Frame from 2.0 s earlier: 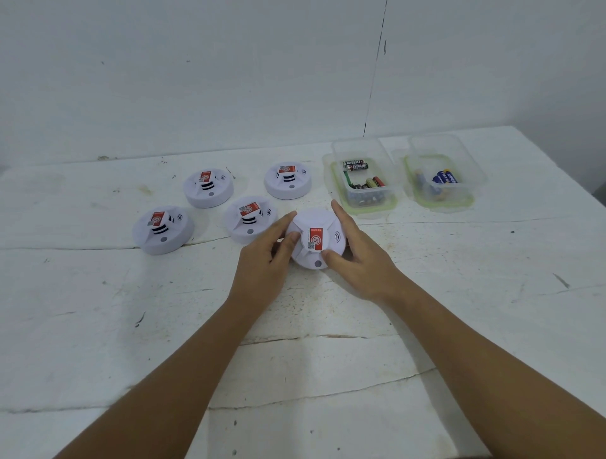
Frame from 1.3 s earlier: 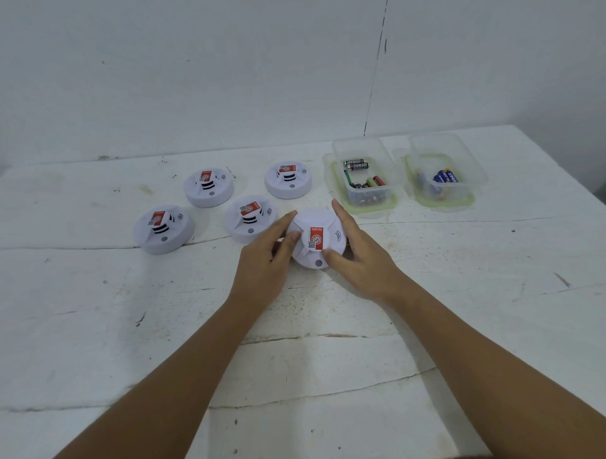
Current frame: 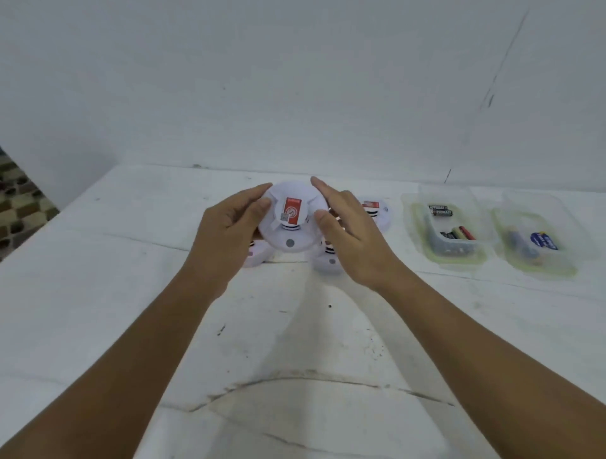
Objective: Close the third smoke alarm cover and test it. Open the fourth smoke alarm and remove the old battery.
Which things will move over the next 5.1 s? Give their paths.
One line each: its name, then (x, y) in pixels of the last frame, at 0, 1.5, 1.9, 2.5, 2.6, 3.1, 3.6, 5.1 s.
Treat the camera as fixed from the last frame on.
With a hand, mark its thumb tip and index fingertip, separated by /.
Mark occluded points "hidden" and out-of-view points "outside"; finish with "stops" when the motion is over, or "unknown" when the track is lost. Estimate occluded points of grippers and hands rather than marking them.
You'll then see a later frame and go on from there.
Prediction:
white round smoke alarm: (292, 216) (238, 209) (225, 206) stops
white round smoke alarm: hidden (282, 186) (311, 197) (388, 266) (395, 270) (396, 224) (378, 212) (342, 208)
white plastic mounting plate: hidden hidden (307, 189) (408, 264) (419, 270) (438, 226) (418, 208) (392, 290)
left hand: (261, 199)/(272, 188) (230, 187)/(235, 163) (310, 191)/(303, 190) (390, 238)/(421, 244) (400, 243)/(430, 249) (398, 184)/(424, 192) (382, 171)/(407, 186) (336, 173)/(361, 181)
right hand: (319, 210)/(315, 182) (263, 204)/(279, 171) (328, 160)/(320, 174) (421, 240)/(408, 237) (423, 249)/(426, 232) (402, 245)/(415, 196) (384, 228)/(391, 183) (378, 305)/(381, 275)

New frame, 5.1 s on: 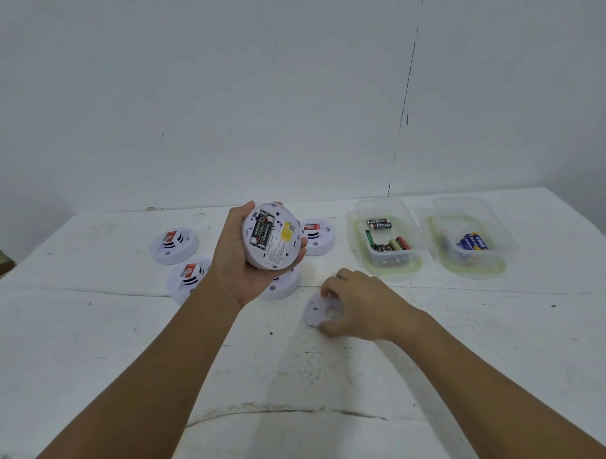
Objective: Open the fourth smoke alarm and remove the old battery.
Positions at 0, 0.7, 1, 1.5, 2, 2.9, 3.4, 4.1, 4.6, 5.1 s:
white round smoke alarm: (272, 237) (300, 254) (303, 252) (306, 252) (311, 258) (314, 254) (308, 252) (306, 247) (306, 258) (307, 265)
black AA battery: (266, 232) (297, 248) (299, 247) (300, 247) (308, 249) (312, 247) (308, 245) (330, 246) (327, 249) (324, 251)
black AA battery: (259, 229) (291, 246) (292, 246) (295, 245) (302, 248) (306, 247) (301, 244) (297, 238) (294, 248) (296, 253)
left hand: (255, 205)/(282, 210) (290, 224)/(317, 227) (293, 223)/(319, 227) (296, 220)/(324, 226) (306, 223)/(330, 233) (310, 222)/(331, 232) (302, 220)/(326, 226) (298, 214)/(323, 225) (296, 221)/(323, 229) (298, 227)/(322, 234)
right hand: (318, 326)/(323, 295) (299, 246)/(302, 237) (301, 244)/(305, 234) (300, 255)/(302, 236) (305, 262)/(315, 251) (314, 246)/(318, 239) (308, 240)/(318, 225) (305, 243)/(304, 231) (297, 254)/(293, 243) (298, 264)/(293, 245)

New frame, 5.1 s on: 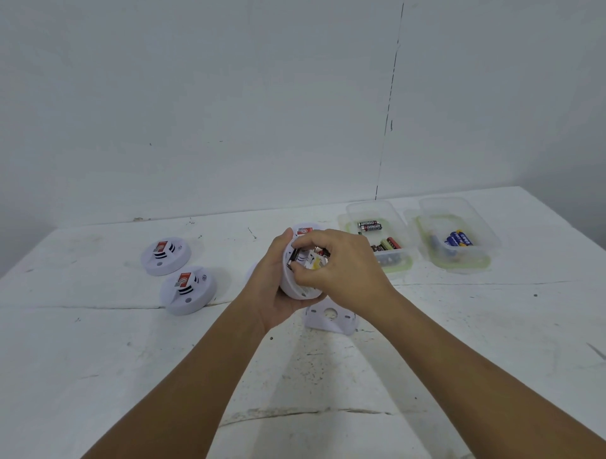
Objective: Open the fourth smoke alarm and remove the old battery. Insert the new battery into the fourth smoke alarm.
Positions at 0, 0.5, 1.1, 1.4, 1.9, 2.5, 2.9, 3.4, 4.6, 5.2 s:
white round smoke alarm: (305, 268) (303, 268) (301, 267) (307, 262) (366, 239) (385, 236) (373, 241) (350, 241) (335, 240) (334, 242)
black AA battery: (322, 253) (321, 255) (319, 262) (327, 256) (423, 229) (464, 224) (462, 226) hidden hidden hidden
black AA battery: (294, 256) (291, 257) (290, 258) (302, 252) (406, 219) hidden hidden hidden hidden hidden
red AA battery: (393, 243) (393, 243) (393, 243) (393, 243) (393, 243) (393, 243) (393, 243) (393, 243) (393, 243) (388, 215)
left hand: (295, 231)/(318, 237) (293, 231)/(317, 239) (289, 230)/(315, 238) (294, 225)/(320, 233) (360, 202)/(384, 216) (381, 200)/(395, 214) (368, 207)/(385, 220) (343, 207)/(359, 219) (330, 209)/(345, 220) (330, 209)/(341, 221)
right hand: (297, 266)/(292, 248) (293, 264)/(289, 247) (292, 267)/(288, 245) (305, 261)/(295, 241) (397, 224)/(391, 209) (450, 229)/(446, 219) (460, 235)/(454, 203) (445, 221)/(444, 201) (403, 235)/(388, 232) (394, 222)/(394, 205)

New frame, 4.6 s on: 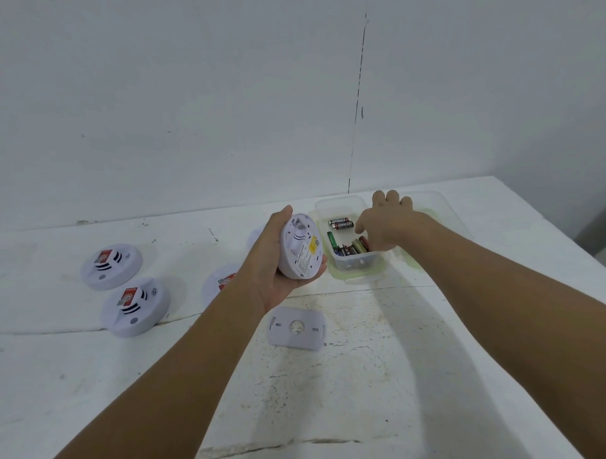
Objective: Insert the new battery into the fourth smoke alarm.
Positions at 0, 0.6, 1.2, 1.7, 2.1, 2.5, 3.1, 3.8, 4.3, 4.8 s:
white round smoke alarm: (300, 246) (299, 248) (292, 272) (286, 293) (285, 297) (286, 298) (285, 293) (280, 287) (280, 283) (282, 282)
red AA battery: (365, 243) (358, 214) (302, 247) (285, 281) (282, 292) (280, 292) (295, 267) (277, 280) (278, 271) (280, 270)
left hand: (292, 212)/(311, 223) (292, 213)/(307, 223) (278, 233)/(305, 240) (271, 253)/(298, 258) (269, 258)/(293, 261) (273, 260)/(291, 261) (270, 252)/(297, 251) (261, 244)/(292, 249) (266, 240)/(301, 244) (269, 240)/(302, 245)
right hand: (375, 235)/(359, 231) (365, 221)/(365, 202) (290, 268)/(308, 236) (281, 306)/(292, 269) (281, 310)/(280, 267) (276, 294)/(280, 281) (291, 274)/(291, 250) (272, 284)/(280, 256) (267, 286)/(283, 253) (269, 284)/(287, 251)

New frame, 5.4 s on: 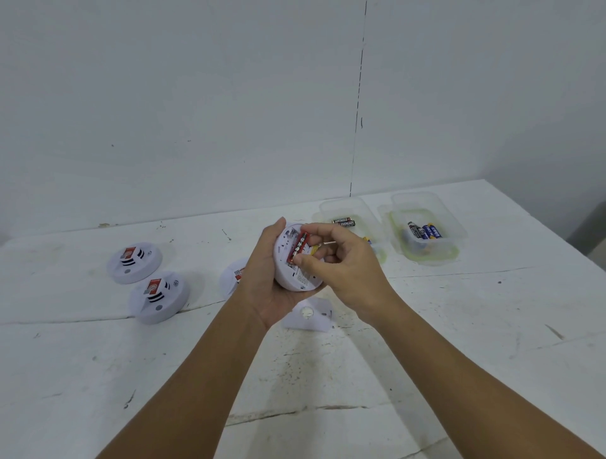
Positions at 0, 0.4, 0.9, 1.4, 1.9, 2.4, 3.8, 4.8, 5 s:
right hand: (294, 259)/(302, 229) (304, 246)/(305, 230) (304, 245)/(311, 232) (302, 249)/(308, 233) (296, 254)/(307, 232) (309, 248)/(307, 234) (312, 237)/(311, 229) stops

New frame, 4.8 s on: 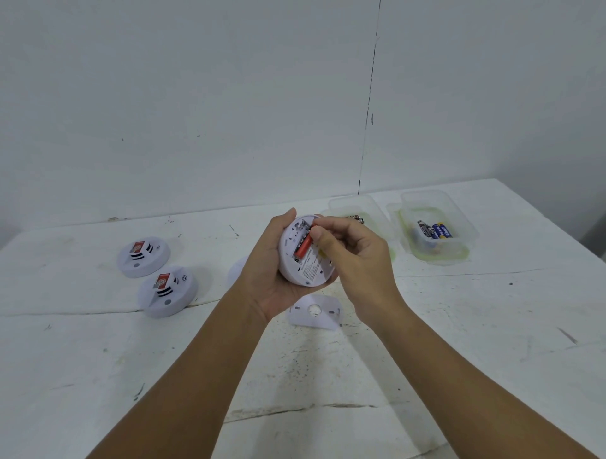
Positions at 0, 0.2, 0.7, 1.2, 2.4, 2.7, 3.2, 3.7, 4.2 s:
white round smoke alarm: (306, 251) (307, 250) (303, 251) (300, 250) (301, 247) (303, 240) (305, 241) (307, 232) (311, 230)
red AA battery: (305, 245) (305, 244) (303, 242) (302, 243) (302, 237) (298, 234) (299, 235) (303, 226) (307, 225)
left hand: (297, 212)/(323, 219) (297, 212)/(323, 220) (294, 213)/(324, 222) (291, 213)/(322, 223) (291, 209)/(321, 216) (291, 203)/(318, 211) (297, 205)/(318, 213) (296, 198)/(317, 208) (301, 200)/(322, 208)
right hand: (318, 231)/(318, 223) (319, 232)/(317, 222) (305, 243)/(311, 222) (305, 241)/(315, 222) (304, 234)/(309, 214) (303, 238)/(308, 212) (309, 239)/(304, 222) (364, 215)/(355, 214) (348, 242)/(340, 230)

